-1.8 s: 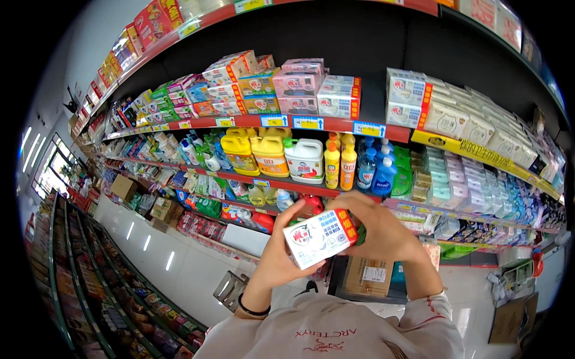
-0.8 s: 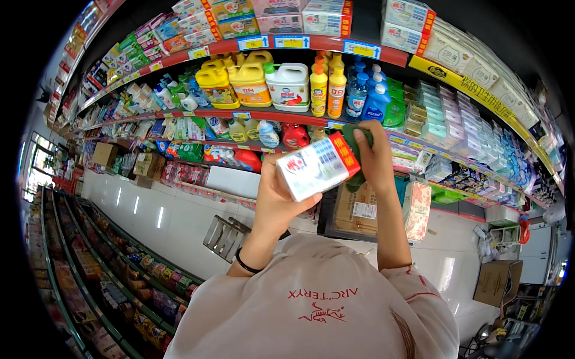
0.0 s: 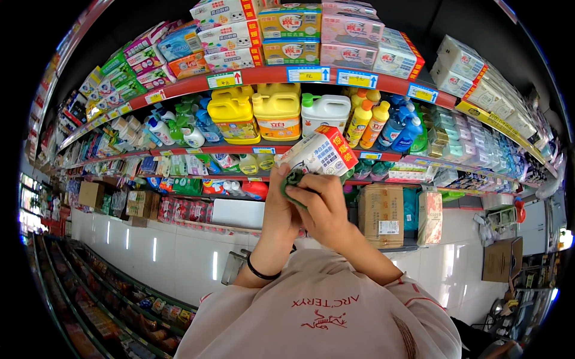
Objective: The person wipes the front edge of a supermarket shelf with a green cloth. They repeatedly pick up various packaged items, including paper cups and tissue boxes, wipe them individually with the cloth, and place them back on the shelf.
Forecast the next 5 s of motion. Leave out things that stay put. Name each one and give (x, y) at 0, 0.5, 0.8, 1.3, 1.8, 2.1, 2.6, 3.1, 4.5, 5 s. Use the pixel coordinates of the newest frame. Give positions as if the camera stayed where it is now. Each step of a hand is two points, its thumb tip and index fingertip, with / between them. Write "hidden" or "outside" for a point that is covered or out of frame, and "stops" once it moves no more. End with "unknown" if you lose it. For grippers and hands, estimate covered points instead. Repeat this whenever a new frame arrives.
green cloth: (293, 186) (299, 143) (363, 148) (357, 137) (377, 154) (391, 147) (383, 196) (384, 195) (416, 88) (399, 180)
white soap pack with red stripe: (319, 158) (306, 149) (314, 160) (340, 171) (352, 166) (358, 175) (338, 149) (355, 153) (294, 161) (360, 147)
white soap pack with red stripe: (397, 59) (397, 59) (397, 59) (397, 59) (397, 59) (397, 59) (397, 59) (397, 59) (420, 66) (428, 70)
left hand: (283, 167)/(293, 159) (271, 147)/(292, 142) (276, 146)/(307, 144) (320, 172)/(328, 153) (359, 183)/(323, 140) (350, 192)/(352, 134) (353, 163)/(312, 126) (349, 187)/(321, 134) (289, 179)/(271, 150) (351, 174)/(334, 120)
right hand: (300, 191)/(299, 181) (301, 162)/(299, 149) (366, 130)/(366, 124) (367, 141)/(362, 138) (380, 154)/(377, 151) (386, 149)/(393, 141) (365, 191)/(377, 149) (372, 182)/(379, 130) (413, 74)/(416, 54) (371, 183)/(386, 130)

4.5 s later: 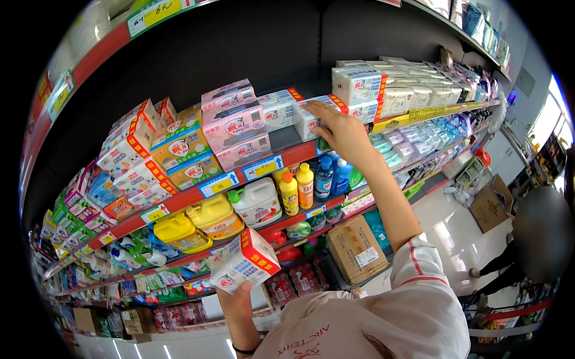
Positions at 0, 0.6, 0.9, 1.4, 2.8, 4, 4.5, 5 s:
green cloth: (323, 142) (339, 247) (379, 221) (384, 223) (392, 241) (397, 246) (397, 248) (397, 253)
white soap pack with red stripe: (244, 262) (289, 237) (346, 210) (319, 88) (326, 93) stops
white soap pack with red stripe: (279, 108) (279, 108) (279, 108) (279, 108) (263, 114) hidden hidden hidden
left hand: (246, 282)/(222, 258) (292, 264)/(258, 222) (344, 233)/(352, 177) (315, 105)/(294, 69) (262, 109)/(272, 96) (283, 94)/(285, 92) (298, 93)/(301, 86) (302, 85)/(295, 84)
right hand: (316, 129)/(311, 107) (313, 264)/(308, 207) (345, 233)/(364, 182) (373, 210)/(381, 183) (389, 219)/(393, 204) (395, 223)/(397, 215) (394, 226)/(396, 218) (395, 231)/(398, 222)

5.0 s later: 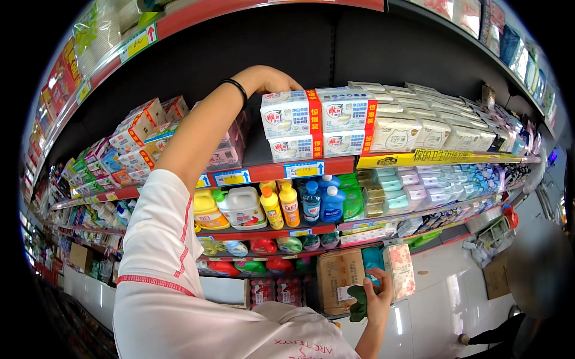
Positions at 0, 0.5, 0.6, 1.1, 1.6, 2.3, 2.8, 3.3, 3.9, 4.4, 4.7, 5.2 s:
green cloth: (358, 302) (344, 293) (343, 293) (345, 299) (339, 294) (331, 289) (247, 263) (219, 267) (206, 265) (207, 268) (205, 270) (195, 263)
left hand: (301, 103)/(301, 100) (339, 119)/(328, 96) (338, 119)/(328, 95) (339, 120)/(332, 93) (299, 135)/(302, 92) (299, 155)/(306, 116) (255, 269)/(264, 256) (217, 267)/(219, 259) (201, 259)/(206, 255) (201, 262)/(207, 259) (196, 263)/(203, 259) (182, 259)/(190, 252)
right hand: (366, 279)/(373, 271) (346, 271)/(353, 261) (344, 271)/(350, 261) (348, 277)/(353, 268) (342, 271)/(346, 263) (338, 261)/(340, 256) (249, 257)/(249, 245) (227, 146)/(240, 107) (222, 145)/(248, 108) (221, 150)/(240, 107) (221, 151)/(240, 109) (225, 150)/(248, 108)

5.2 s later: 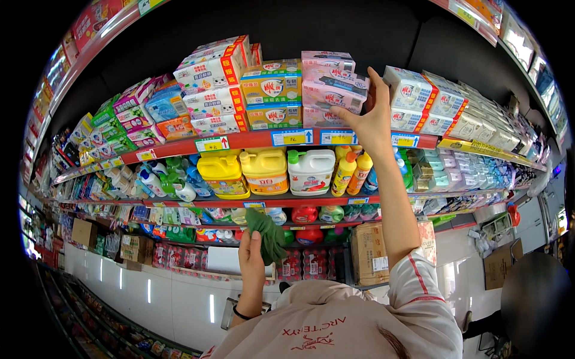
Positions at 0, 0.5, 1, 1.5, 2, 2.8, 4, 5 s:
green cloth: (267, 235) (364, 173) (306, 204) (322, 247) (281, 241) (283, 241) (309, 149) (345, 165)
pink soap pack: (335, 91) (306, 164) (361, 196) (343, 166) (335, 89) (333, 89) (332, 88) (365, 90)
pink soap pack: (328, 118) (328, 118) (328, 118) (328, 118) (328, 118) (328, 118) (330, 118) (361, 118)
left hand: (252, 232)/(258, 223) (350, 200)/(347, 186) (295, 183)/(301, 174) (318, 235)/(317, 238) (272, 221)/(273, 230) (280, 223)/(278, 231) (316, 139)/(305, 117) (346, 133)/(331, 108)
right hand: (334, 109)/(366, 73) (322, 196)/(348, 153) (341, 236)/(402, 186) (335, 199)/(375, 152) (340, 98)/(358, 68) (331, 106)/(360, 81) (345, 117)/(354, 111) (380, 134)/(386, 123)

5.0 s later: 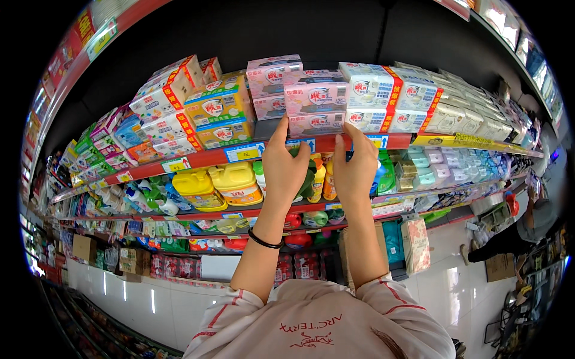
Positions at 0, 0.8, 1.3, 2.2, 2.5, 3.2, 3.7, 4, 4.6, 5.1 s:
green cloth: (305, 175) (332, 193) (332, 199) (347, 201) (346, 201) (343, 203) (365, 202) (398, 183) (376, 151) (298, 156)
pink soap pack: (273, 75) (276, 75) (291, 71) (294, 65) (302, 66) (309, 62) stops
pink soap pack: (270, 107) (274, 107) (282, 106) hidden hidden hidden hidden hidden hidden hidden
left hand: (304, 142)/(287, 116) (276, 125)/(255, 105) (279, 115)/(265, 101) (283, 59)/(290, 65) (291, 60)/(297, 66) (297, 58)/(303, 64) (261, 76)/(283, 74) (263, 83)/(281, 82) (238, 199)/(232, 186) (191, 229)/(192, 219)
right hand: (341, 138)/(348, 126) (336, 177)/(339, 165) (336, 185)/(339, 174) (350, 187)/(350, 178) (349, 187)/(350, 178) (346, 188)/(347, 180) (374, 192)/(376, 187) (410, 180)/(409, 174) (350, 160)/(372, 142) (275, 167)/(290, 146)

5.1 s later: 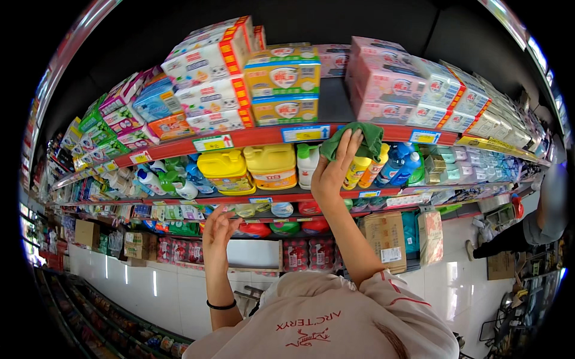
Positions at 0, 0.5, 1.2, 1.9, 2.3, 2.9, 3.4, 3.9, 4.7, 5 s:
green cloth: (354, 142) (279, 142) (196, 148) (226, 245) (228, 253) (177, 247) (250, 246) (235, 243) (232, 249) (250, 251)
yellow and green soap pack: (282, 74) (282, 74) (282, 74) (282, 74) (297, 71) (309, 126) (277, 196) (256, 246) (240, 270) (245, 273)
left hand: (224, 218)/(222, 206) (190, 237)/(193, 227) (186, 266)/(186, 256) (217, 251)/(221, 241) (218, 252)/(221, 241) (183, 264)/(178, 245) (284, 294)/(281, 267) (212, 233)/(228, 221) (211, 261)/(243, 247) (212, 268)/(238, 254)
right hand: (325, 152)/(348, 131) (255, 155)/(268, 132) (186, 171)/(177, 147) (219, 234)/(226, 224) (302, 85)/(342, 52) (298, 154)/(359, 105) (262, 250)/(274, 225) (262, 263)/(301, 222) (258, 287)/(246, 249) (297, 89)/(283, 65)

